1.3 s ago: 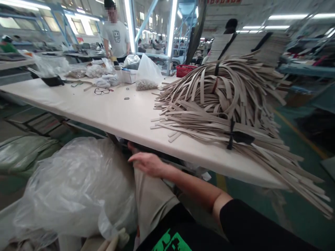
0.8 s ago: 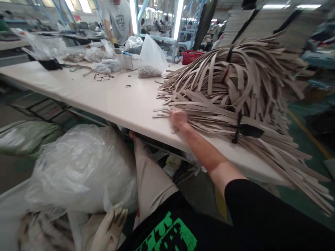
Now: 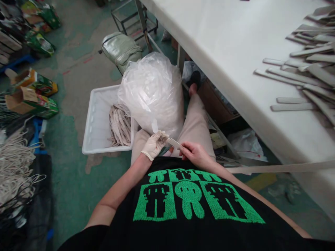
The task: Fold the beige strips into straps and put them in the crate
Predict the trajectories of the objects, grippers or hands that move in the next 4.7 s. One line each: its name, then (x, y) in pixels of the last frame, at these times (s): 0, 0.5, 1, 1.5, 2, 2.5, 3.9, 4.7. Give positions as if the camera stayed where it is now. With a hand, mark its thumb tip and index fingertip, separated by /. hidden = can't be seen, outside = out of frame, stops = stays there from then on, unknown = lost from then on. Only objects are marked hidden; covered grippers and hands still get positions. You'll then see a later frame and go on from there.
beige strip: (179, 146) (177, 139) (174, 135) (177, 133) (177, 137) (177, 134) (175, 137) (140, 135)
clear plastic sleeve: (155, 129) (158, 127) (160, 128) (164, 129) (164, 130) (167, 129) (164, 128) hidden
left hand: (160, 132)/(162, 132) (161, 131)/(164, 128) (163, 130)/(167, 125) (170, 131)/(169, 132) (163, 130)/(166, 128) (163, 130)/(167, 126) (166, 129)/(167, 129) unknown
right hand: (179, 148)/(180, 153) (172, 142)/(173, 144) (168, 138)/(170, 138) (172, 135)/(173, 138) (177, 139)/(177, 145) (175, 136)/(174, 141) (175, 139)/(177, 146) (155, 143)/(148, 134)

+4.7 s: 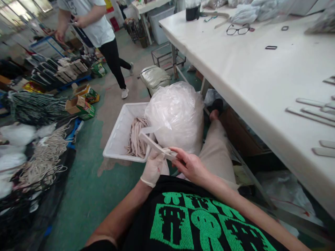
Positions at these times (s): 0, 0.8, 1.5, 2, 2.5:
beige strip: (161, 150) (156, 160) (159, 156) (188, 172) (169, 164)
clear plastic sleeve: hidden (139, 150) (151, 155) (157, 157) (160, 163)
right hand: (174, 161)/(168, 150) (166, 161)/(159, 153) (170, 161)/(163, 152) (202, 192)/(193, 181) (171, 165)/(165, 168)

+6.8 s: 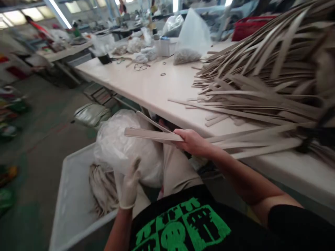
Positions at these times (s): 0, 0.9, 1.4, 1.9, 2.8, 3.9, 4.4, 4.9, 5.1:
bunch of beige strips: (170, 137) (152, 178) (152, 175) (154, 170) (157, 161) (132, 177) (129, 174) (127, 174) (126, 170)
clear plastic sleeve: hidden hidden hidden hidden (123, 158) (129, 198) (133, 196) (136, 197) (140, 198)
right hand: (174, 141)/(176, 142) (150, 176)/(149, 176) (147, 161)/(148, 164) (144, 160)/(139, 155) (154, 165)/(155, 168) (122, 182)/(124, 181) (129, 185)/(131, 182) (125, 185)/(127, 183) (126, 181)/(128, 180)

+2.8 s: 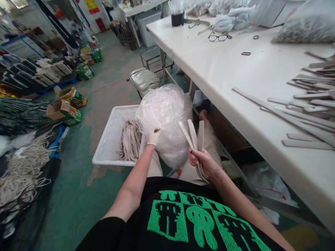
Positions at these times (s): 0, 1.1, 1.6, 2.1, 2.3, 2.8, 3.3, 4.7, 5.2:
bunch of beige strips: (196, 148) (164, 148) (163, 144) (163, 143) (164, 140) (162, 139) (174, 139) (160, 157) (158, 160)
clear plastic sleeve: (158, 128) (155, 162) (158, 163) (163, 166) (166, 168) (166, 164) hidden (135, 154) (132, 159)
left hand: (163, 131)/(160, 130) (156, 160)/(157, 160) (161, 159)/(159, 162) unknown
right hand: (192, 150)/(189, 153) (154, 147)/(156, 147) (159, 152)/(161, 151) (159, 151)/(160, 150) (161, 148)/(162, 148) (161, 149)/(161, 148) (168, 141)/(170, 143) (158, 166)/(163, 166) (158, 169)/(162, 170)

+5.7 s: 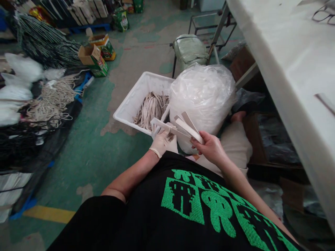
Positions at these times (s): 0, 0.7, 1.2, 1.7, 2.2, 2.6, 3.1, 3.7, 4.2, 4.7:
bunch of beige strips: (192, 131) (190, 125) (184, 126) (185, 132) (183, 133) (187, 137) (189, 141) (185, 136) (184, 131) (189, 135)
beige strip: (170, 129) (166, 126) (163, 120) (173, 136) (176, 138) (177, 142) (179, 143) (176, 138) (178, 136) (180, 138)
clear plastic sleeve: (156, 126) (150, 122) (151, 112) (162, 129) (163, 130) (163, 132) (164, 133) (164, 131) (165, 132) (167, 130)
left hand: (171, 127)/(171, 128) (169, 125)/(170, 124) (166, 120)/(165, 119) (169, 131)/(170, 132) (171, 136)/(174, 136) (166, 134)/(173, 133) (169, 135)/(173, 134) (177, 137)/(182, 136) (173, 133)/(180, 132) (180, 134)/(184, 131)
right hand: (188, 139)/(190, 140) (186, 134)/(189, 136) (182, 134)/(183, 133) (187, 142)/(186, 141) (185, 143)/(185, 143) (188, 146)/(188, 147) (190, 148)/(191, 148) (185, 143)/(186, 145) (186, 140)/(190, 143) (189, 143)/(192, 146)

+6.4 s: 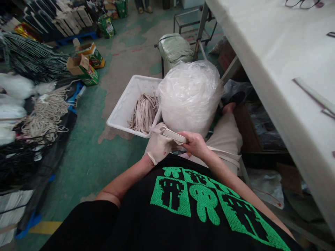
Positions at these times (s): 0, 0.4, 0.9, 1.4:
bunch of beige strips: (177, 137) (219, 141) (216, 119) (223, 119)
beige strip: (170, 138) (177, 145) (172, 138) (188, 144)
clear plastic sleeve: (160, 131) (169, 140) (172, 164) (190, 151)
left hand: (176, 136)/(181, 139) (151, 124)/(157, 122) (175, 135)/(181, 133) (185, 149)/(189, 148)
right hand: (181, 143)/(175, 139) (208, 157)/(204, 154) (205, 120)/(202, 121) (215, 114)/(207, 113)

